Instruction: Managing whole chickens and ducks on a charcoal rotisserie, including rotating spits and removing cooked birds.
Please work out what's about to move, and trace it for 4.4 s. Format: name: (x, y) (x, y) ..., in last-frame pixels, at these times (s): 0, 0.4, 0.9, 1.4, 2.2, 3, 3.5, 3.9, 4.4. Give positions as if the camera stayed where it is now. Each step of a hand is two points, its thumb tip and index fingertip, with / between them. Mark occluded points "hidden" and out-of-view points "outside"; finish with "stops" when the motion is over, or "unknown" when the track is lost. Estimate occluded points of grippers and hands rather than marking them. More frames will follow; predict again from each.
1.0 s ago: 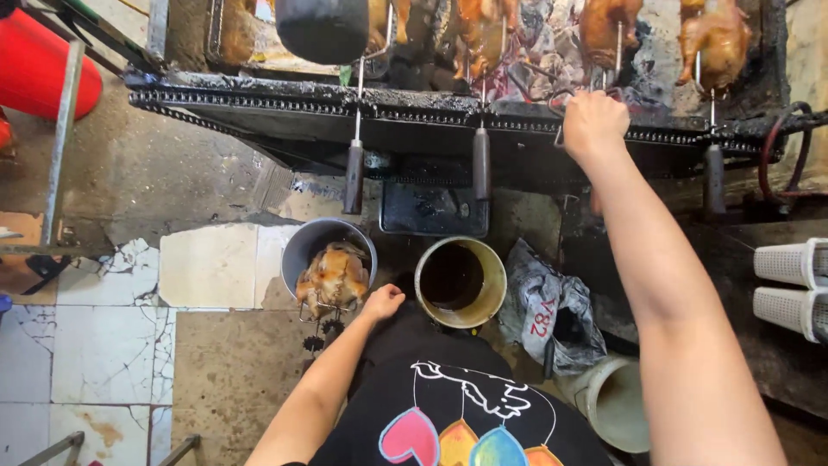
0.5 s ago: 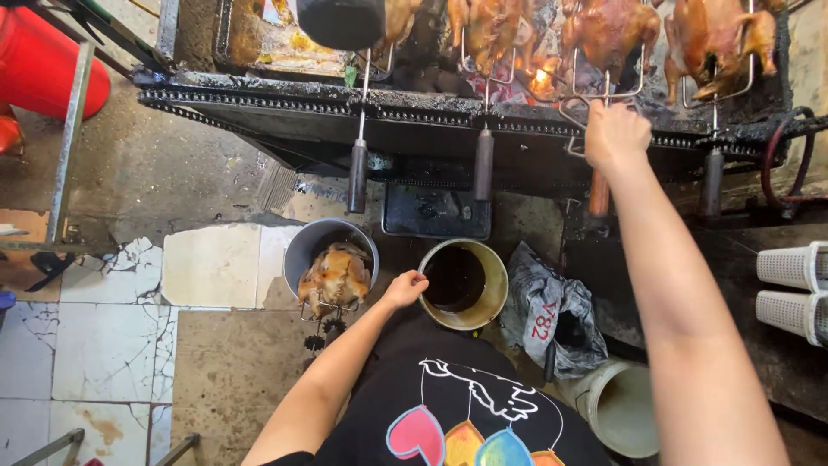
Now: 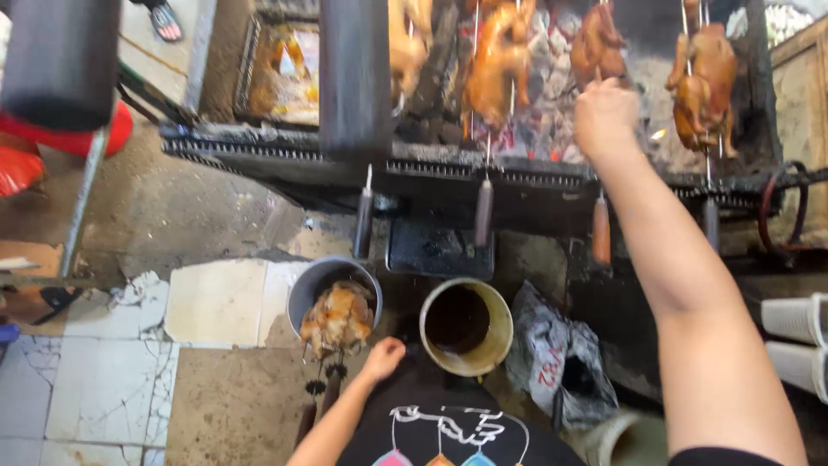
long metal tongs: (550, 80) (539, 21) (603, 69) (701, 142) hidden hidden (636, 208) (697, 416) (608, 385)
left hand: (405, 345)/(403, 343) (393, 345)/(394, 345) (395, 347)/(395, 348) (399, 344)/(396, 344) (393, 385)/(391, 386) (399, 345)/(394, 344) (418, 347)/(416, 344) (405, 339)/(398, 334) (460, 390)/(451, 378)
right hand: (590, 108)/(593, 99) (562, 24)/(566, 18) (558, 63)/(563, 55) (786, 191)/(767, 154) (688, 146)/(686, 143) unknown

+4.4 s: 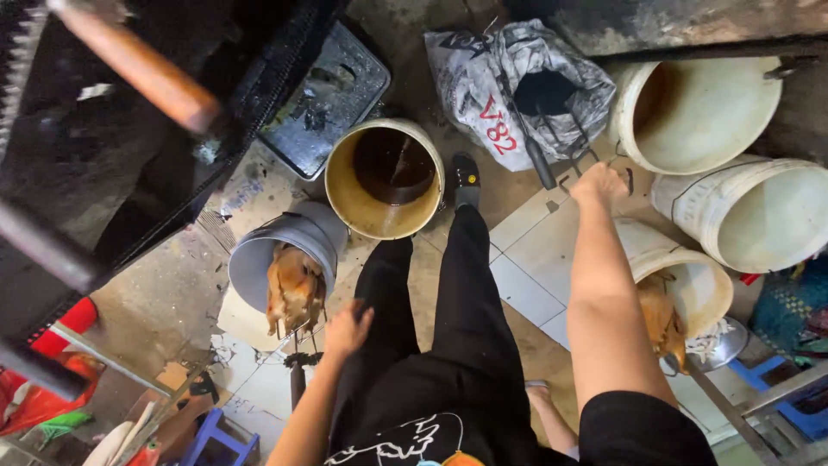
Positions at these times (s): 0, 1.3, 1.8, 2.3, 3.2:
long metal tongs: (567, 145) (582, 153) (527, 101) outside outside
left hand: (372, 310)/(363, 301) (390, 291)/(376, 283) (370, 301)/(363, 293) (302, 299)/(311, 297) (51, 370)/(80, 357)
right hand: (576, 187)/(597, 175) (595, 208)/(608, 192) unknown

